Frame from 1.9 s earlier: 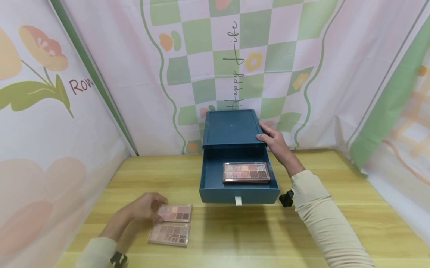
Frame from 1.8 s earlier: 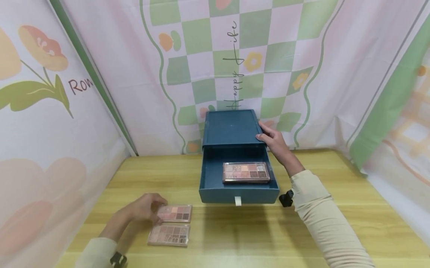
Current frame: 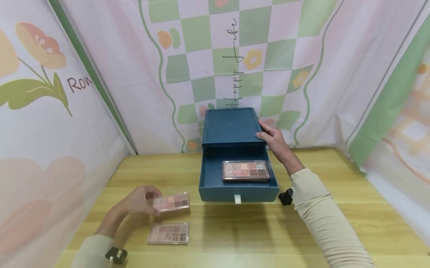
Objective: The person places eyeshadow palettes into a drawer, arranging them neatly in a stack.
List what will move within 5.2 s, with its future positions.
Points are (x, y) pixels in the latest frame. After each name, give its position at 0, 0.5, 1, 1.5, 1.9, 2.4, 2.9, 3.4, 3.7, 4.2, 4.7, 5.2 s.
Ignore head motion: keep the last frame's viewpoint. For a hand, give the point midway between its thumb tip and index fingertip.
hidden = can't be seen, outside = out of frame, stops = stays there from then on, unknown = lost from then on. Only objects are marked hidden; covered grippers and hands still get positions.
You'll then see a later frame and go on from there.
pink eyeshadow palette with clear lid: (171, 203) (169, 194) (169, 189) (170, 181) (173, 175) (187, 171) (206, 166) (220, 163) (228, 164) (237, 164) (246, 168) (247, 168)
left hand: (169, 206) (165, 198) (165, 193) (165, 186) (168, 179) (182, 174) (201, 169) (216, 165) (225, 165) (233, 164) (242, 167) (243, 167)

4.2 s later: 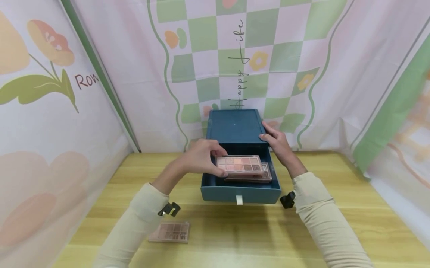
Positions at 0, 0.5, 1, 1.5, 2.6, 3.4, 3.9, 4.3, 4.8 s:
pink eyeshadow palette with clear lid: (239, 165) (248, 169) stops
left hand: (235, 165) (244, 168) (245, 168) (240, 165) (203, 176) (188, 205) (176, 215) (169, 229) (169, 235)

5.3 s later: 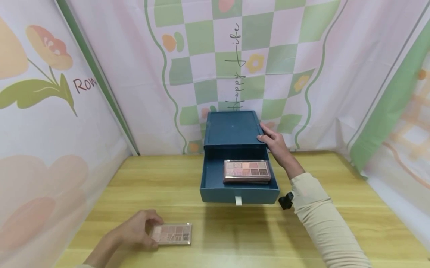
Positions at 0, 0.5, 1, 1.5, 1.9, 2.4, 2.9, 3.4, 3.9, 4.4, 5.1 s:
beige eyeshadow palette with lettered lid: (171, 234) (170, 222) (167, 204) (169, 183) (180, 173) (206, 163) (230, 162) (242, 166) (247, 166) stops
left hand: (170, 236) (166, 225) (162, 208) (163, 187) (173, 176) (200, 166) (226, 163) (238, 165) (242, 162) (245, 205) (261, 202)

